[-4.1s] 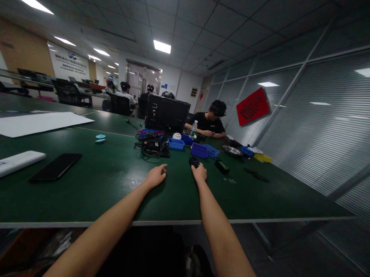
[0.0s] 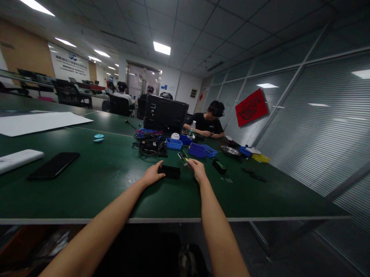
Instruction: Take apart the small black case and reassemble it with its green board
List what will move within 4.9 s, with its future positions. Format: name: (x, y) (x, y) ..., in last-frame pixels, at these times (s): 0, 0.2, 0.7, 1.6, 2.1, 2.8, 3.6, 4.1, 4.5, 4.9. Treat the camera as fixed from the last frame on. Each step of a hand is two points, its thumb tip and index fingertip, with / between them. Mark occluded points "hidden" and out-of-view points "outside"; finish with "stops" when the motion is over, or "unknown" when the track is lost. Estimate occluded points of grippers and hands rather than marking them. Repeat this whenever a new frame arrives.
small black case: (170, 172) (170, 172) (170, 171) (169, 170) (182, 166) (175, 165) (170, 167) (161, 165) (158, 164) (141, 159)
green circuit board: (183, 158) (175, 161) (170, 165) (170, 168) (181, 163) hidden hidden hidden hidden hidden
left hand: (164, 175)/(162, 161) (164, 175)/(162, 160) (164, 175)/(163, 160) (162, 172)/(160, 160) (161, 171)/(161, 161) (161, 171)/(161, 160) (162, 169)/(161, 161) (166, 171)/(161, 158) (159, 170)/(158, 159) (143, 163)/(138, 154)
right hand: (188, 161)/(187, 160) (182, 163)/(180, 160) (176, 168)/(176, 162) (173, 174)/(175, 167) (185, 164)/(186, 166) (175, 171)/(179, 162) (177, 163)/(175, 160) (169, 168)/(165, 168) (174, 168)/(171, 166) (177, 167)/(175, 165)

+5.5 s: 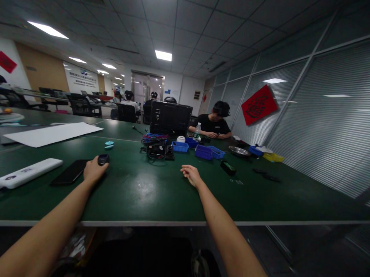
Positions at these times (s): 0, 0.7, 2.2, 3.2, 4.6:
small black case: (103, 160) (132, 164) (199, 165) (181, 172) (179, 174)
left hand: (109, 162)/(99, 157) (135, 168)/(129, 163) (171, 177)/(174, 173) (171, 176)/(174, 174) (173, 178)/(175, 171)
right hand: (184, 169)/(183, 167) (184, 169)/(183, 167) (197, 168)/(203, 165) (189, 164)/(187, 171) (201, 165)/(202, 168)

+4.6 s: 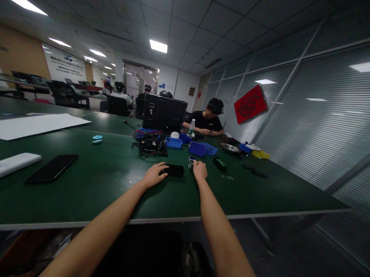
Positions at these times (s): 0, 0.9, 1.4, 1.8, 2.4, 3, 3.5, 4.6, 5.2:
small black case: (173, 170) (173, 172) (174, 171) (172, 172) (171, 171) (171, 172) (171, 171) (188, 164) (192, 163)
green circuit board: (191, 162) (181, 162) (181, 163) (181, 164) (177, 159) (172, 167) (171, 168) (187, 162) (192, 161)
left hand: (166, 174)/(169, 167) (165, 174)/(166, 173) (165, 173)/(167, 171) (166, 176)/(165, 162) (165, 175)/(165, 162) (165, 175)/(165, 161) (165, 174)/(164, 160) (164, 173)/(165, 162) (164, 173)/(165, 163)
right hand: (195, 161)/(196, 164) (185, 164)/(188, 164) (183, 168)/(186, 161) (184, 168)/(186, 162) (183, 163)/(182, 158) (178, 170)/(177, 164) (176, 174)/(175, 165) (190, 164)/(192, 163) (191, 164)/(195, 159)

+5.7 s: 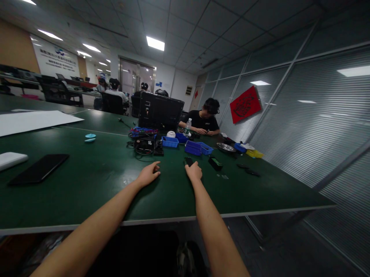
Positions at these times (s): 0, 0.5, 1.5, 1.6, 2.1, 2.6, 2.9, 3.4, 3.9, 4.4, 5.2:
small black case: (189, 162) (182, 161) (163, 164) (162, 166) (160, 165) (154, 162) (152, 161) (100, 156) (90, 155) (88, 155) (95, 156)
left hand: (159, 173)/(160, 163) (159, 173)/(160, 163) (160, 168)/(159, 157) (164, 173)/(166, 163) (165, 176)/(165, 168) (158, 171)/(161, 168) (151, 168)/(156, 165) (102, 161)/(97, 149) (95, 157)/(76, 153) (91, 156)/(81, 152) (98, 160)/(90, 154)
right hand: (187, 165)/(194, 164) (177, 168)/(180, 160) (169, 164)/(170, 160) (171, 163)/(171, 160) (167, 167)/(162, 167) (165, 169)/(162, 170) (173, 165)/(171, 166) (179, 163)/(178, 164) stops

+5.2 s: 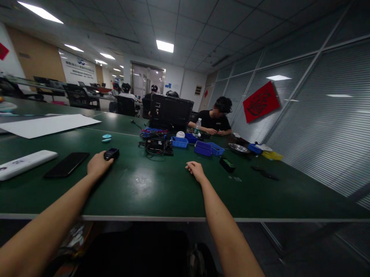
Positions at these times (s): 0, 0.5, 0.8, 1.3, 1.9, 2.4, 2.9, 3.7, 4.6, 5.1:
small black case: (111, 155) (161, 162) (176, 165) (179, 164) (206, 162) (204, 162) (201, 162) (203, 163) (193, 162) (203, 163)
left hand: (114, 158)/(107, 153) (161, 168)/(158, 158) (178, 169)/(173, 159) (168, 163)/(164, 157) (168, 164)/(165, 158) stops
right hand: (188, 164)/(187, 165) (188, 164)/(186, 165) (189, 160)/(186, 163) (179, 168)/(183, 160) (205, 166)/(213, 162) (203, 167)/(209, 160) (200, 166)/(206, 159) (202, 162)/(206, 166) (192, 165)/(197, 165) (202, 166)/(209, 165)

